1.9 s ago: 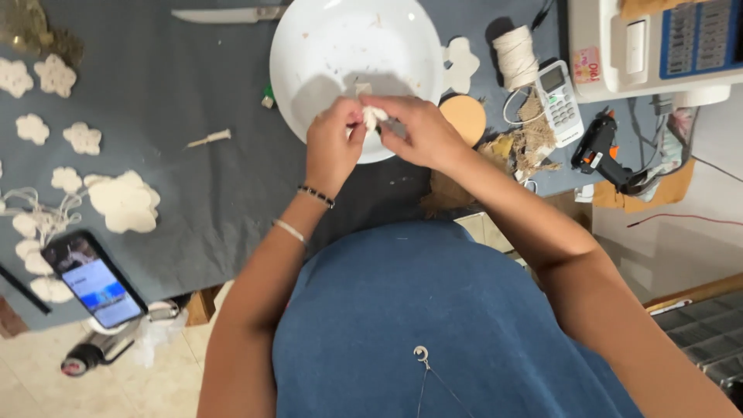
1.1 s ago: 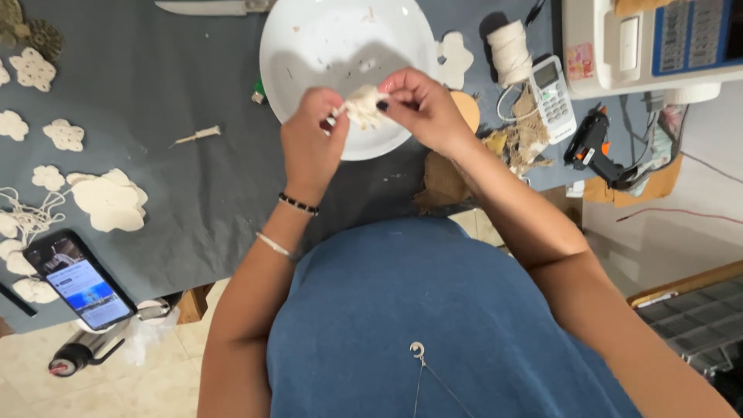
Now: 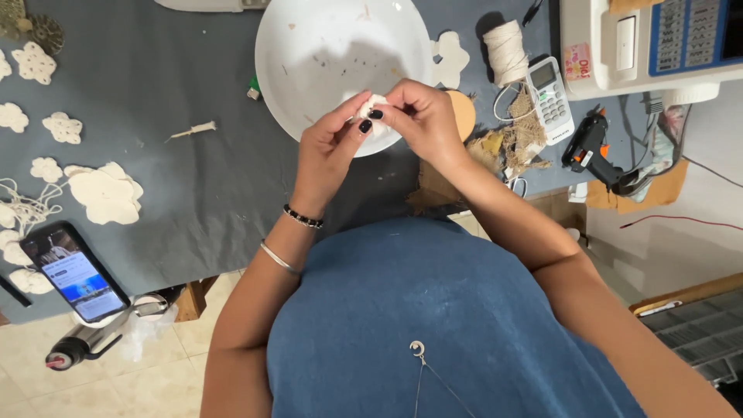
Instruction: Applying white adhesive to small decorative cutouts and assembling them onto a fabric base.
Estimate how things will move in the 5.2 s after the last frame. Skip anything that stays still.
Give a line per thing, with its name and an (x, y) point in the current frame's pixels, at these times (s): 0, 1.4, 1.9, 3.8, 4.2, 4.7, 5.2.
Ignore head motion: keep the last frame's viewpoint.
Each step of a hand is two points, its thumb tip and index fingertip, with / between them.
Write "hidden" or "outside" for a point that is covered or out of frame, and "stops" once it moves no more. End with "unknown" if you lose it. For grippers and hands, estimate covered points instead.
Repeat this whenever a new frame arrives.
ruffled cream fabric flower: (371, 113) (343, 141) (320, 163) (262, 184) (276, 182) (317, 129) (308, 127)
single cream fabric flower cutout: (449, 58) (449, 58) (449, 58) hidden (337, 78) (356, 83) (351, 110)
left hand: (362, 116)/(360, 95) (349, 135)/(333, 109) (323, 163)/(314, 145) (254, 203)/(248, 187) (264, 200)/(263, 186) (303, 149)/(316, 134) (306, 136)/(316, 135)
right hand: (373, 109)/(379, 105) (362, 155)/(339, 142) (319, 166)/(308, 149) unknown

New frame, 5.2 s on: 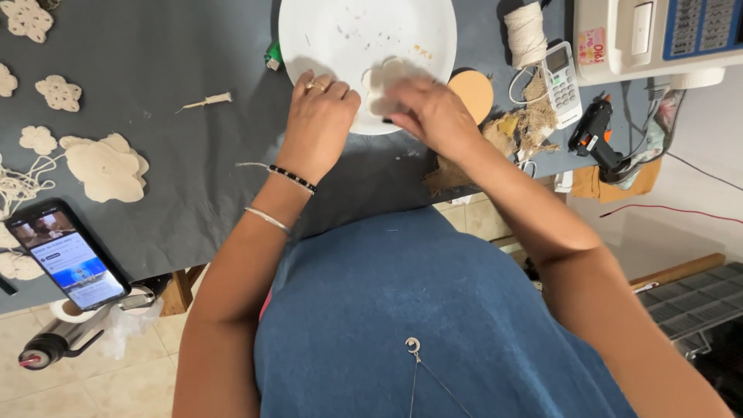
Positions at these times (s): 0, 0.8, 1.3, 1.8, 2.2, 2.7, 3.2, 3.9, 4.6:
ruffled cream fabric flower: (342, 97) (327, 91) stops
single cream fabric flower cutout: (387, 84) (384, 99) (414, 63) (406, 85) (407, 85) hidden hidden hidden (414, 54)
stack of cream fabric flower cutouts: (107, 168) (107, 168) (87, 154) (363, 97) (412, 109) (368, 6) (425, 49) (423, 61) (447, 109)
left hand: (332, 112)/(344, 110) (173, 172)/(144, 160) (99, 186)/(91, 164) (344, 121)/(353, 87) (393, 96)/(388, 112) (362, 42)/(372, 12) (375, 50)/(384, 13) (375, 68)/(389, 69) (411, 69)/(411, 79)
right hand: (383, 121)/(383, 104) (389, 115)/(372, 110) (429, 72)/(420, 69) (434, 87)/(418, 78) (426, 87)/(426, 79) (408, 69)/(387, 55) (432, 58)/(421, 44) (408, 90)/(412, 90) (430, 63)/(426, 66)

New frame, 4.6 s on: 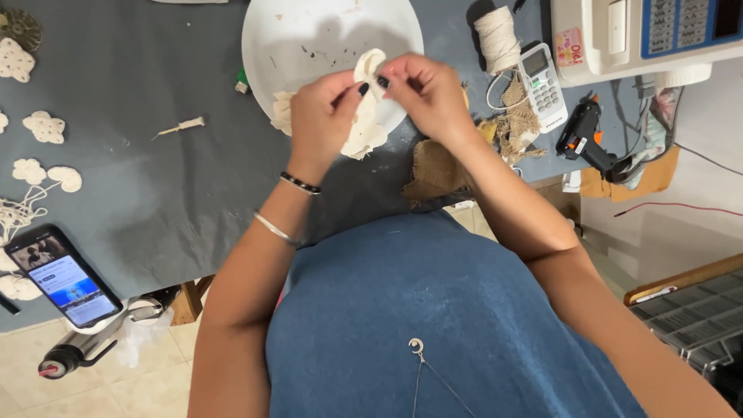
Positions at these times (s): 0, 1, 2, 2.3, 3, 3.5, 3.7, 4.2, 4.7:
single cream fabric flower cutout: (369, 70) (355, 86) (374, 99) (386, 74) (388, 64) stops
cream fabric petal cutout: hidden hidden hidden hidden (353, 93) (358, 86) (359, 93) (362, 100) (365, 49)
left hand: (363, 86)/(365, 95) (332, 85)/(340, 81) (299, 124)/(296, 114) (310, 115)/(310, 105) (344, 91)/(352, 98) (344, 96)/(355, 109) (355, 112)/(351, 89) (331, 108)/(345, 90) (300, 111)/(299, 82)
right hand: (383, 79)/(380, 81) (375, 80)/(365, 78) (407, 97)/(379, 90) (392, 63)/(387, 29) (367, 103)/(355, 77) (365, 102)/(364, 88) (372, 101)/(363, 92) (387, 91)/(375, 94) (373, 44)/(363, 33)

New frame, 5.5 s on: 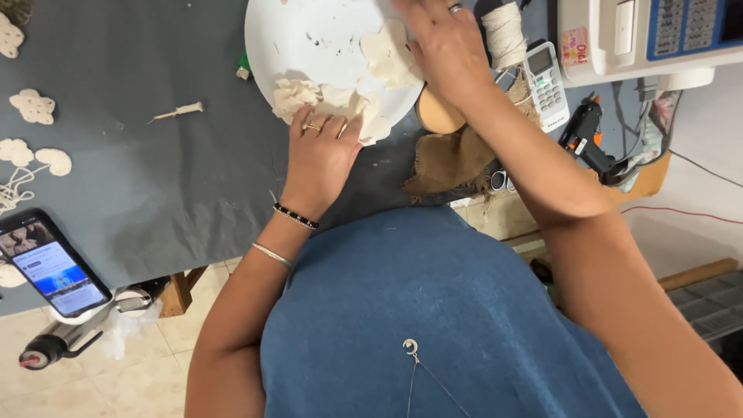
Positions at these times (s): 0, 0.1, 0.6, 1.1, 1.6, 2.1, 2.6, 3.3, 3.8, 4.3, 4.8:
cream fabric petal cutout: (383, 49) (383, 49) (365, 77) (364, 77) (364, 87) (355, 98) (346, 91) (348, 48) (346, 63) (331, 51) (332, 40)
left hand: (353, 137)/(358, 121) (349, 128)/(362, 121) (346, 106)/(343, 88) (336, 96)/(337, 82) (340, 92)/(329, 75) (335, 97)/(335, 92) (333, 110)/(304, 98) (311, 139)/(317, 117) (327, 143)/(330, 130) (305, 153)/(312, 142) (272, 176)/(278, 166)
right hand: (408, 52)/(397, 13) (400, 69)/(383, 56) (399, 73)/(379, 67) (388, 85)/(380, 38) (390, 71)/(398, 53) (375, 95)/(366, 83) (364, 93)/(358, 86) (380, 59)/(355, 64) (361, 41)/(339, 25) (326, 87)/(331, 80) (342, 49)/(326, 36)

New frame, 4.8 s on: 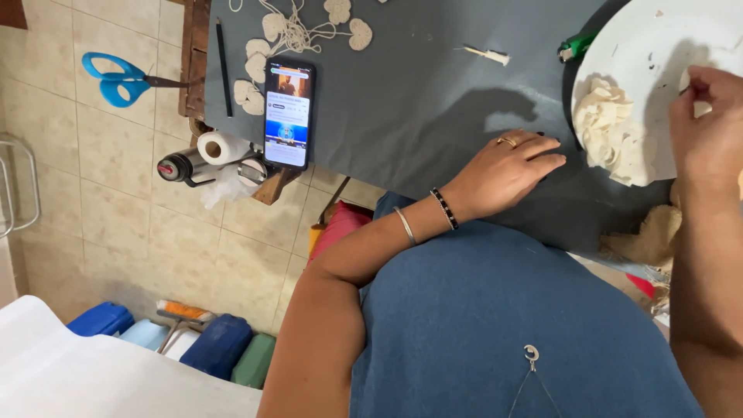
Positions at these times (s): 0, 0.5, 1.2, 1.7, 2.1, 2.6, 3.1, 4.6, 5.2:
cream fabric petal cutout: (685, 79) (659, 84) (718, 87) outside outside outside outside outside outside
left hand: (544, 165)/(560, 161) (512, 159)/(526, 152) (537, 178)/(553, 168) (573, 198)/(590, 186) (597, 203)/(618, 190) (625, 186)/(651, 170) (722, 122)/(706, 127) (615, 183)/(644, 171) (616, 188)/(633, 173)
right hand: (690, 92)/(683, 72) (691, 97)/(696, 75) (683, 89)/(701, 84) (684, 112)/(679, 91) (725, 101)/outside (739, 109)/(719, 101) outside (694, 87)/(672, 88) (736, 62)/outside

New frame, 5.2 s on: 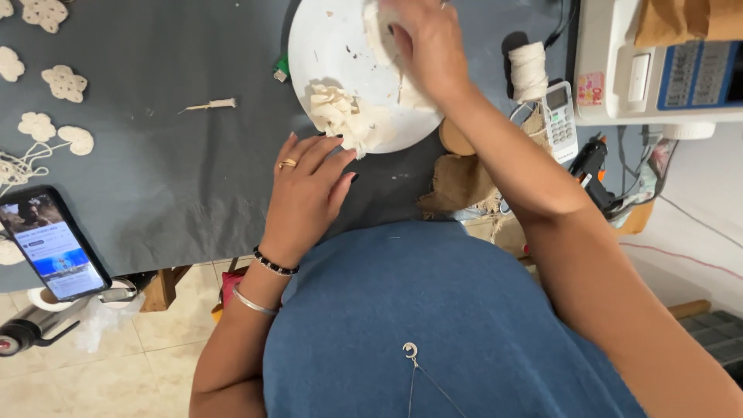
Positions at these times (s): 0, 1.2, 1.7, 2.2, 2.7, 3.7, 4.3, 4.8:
left hand: (350, 171)/(352, 154) (349, 179)/(353, 163) (354, 152)/(359, 138) (350, 141)/(356, 145) (371, 150)/(367, 139) (355, 161)/(363, 153) (362, 132)/(358, 101) (411, 72)/(402, 96)
right hand: (395, 26)/outside (382, 39)/(391, 34) (388, 140)/(378, 117) (409, 37)/(404, 35) (383, 67)/(356, 68) (390, 32)/(383, 34) (392, 48)/(391, 53) (418, 90)/(423, 48)

